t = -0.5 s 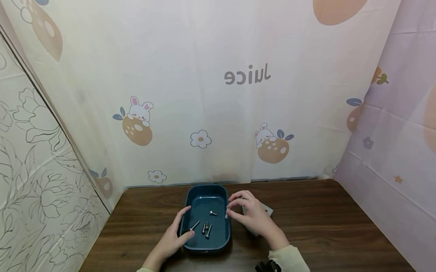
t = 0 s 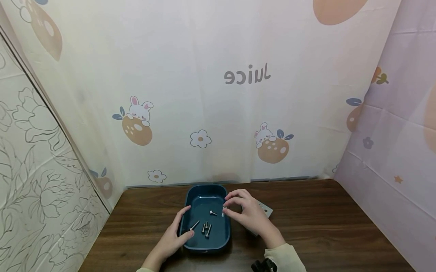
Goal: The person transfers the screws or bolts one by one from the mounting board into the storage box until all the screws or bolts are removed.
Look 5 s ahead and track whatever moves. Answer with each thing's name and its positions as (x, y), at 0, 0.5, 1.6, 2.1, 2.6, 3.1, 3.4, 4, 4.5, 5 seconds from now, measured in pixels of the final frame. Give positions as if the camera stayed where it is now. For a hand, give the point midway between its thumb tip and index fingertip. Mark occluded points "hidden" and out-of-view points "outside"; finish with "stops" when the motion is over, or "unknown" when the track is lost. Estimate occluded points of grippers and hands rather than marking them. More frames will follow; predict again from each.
silver metal bolt: (223, 213) (220, 215) (218, 219) (217, 222) (216, 224) (216, 224) (216, 224) (215, 239) stops
right hand: (230, 212) (228, 213) (225, 217) (223, 220) stops

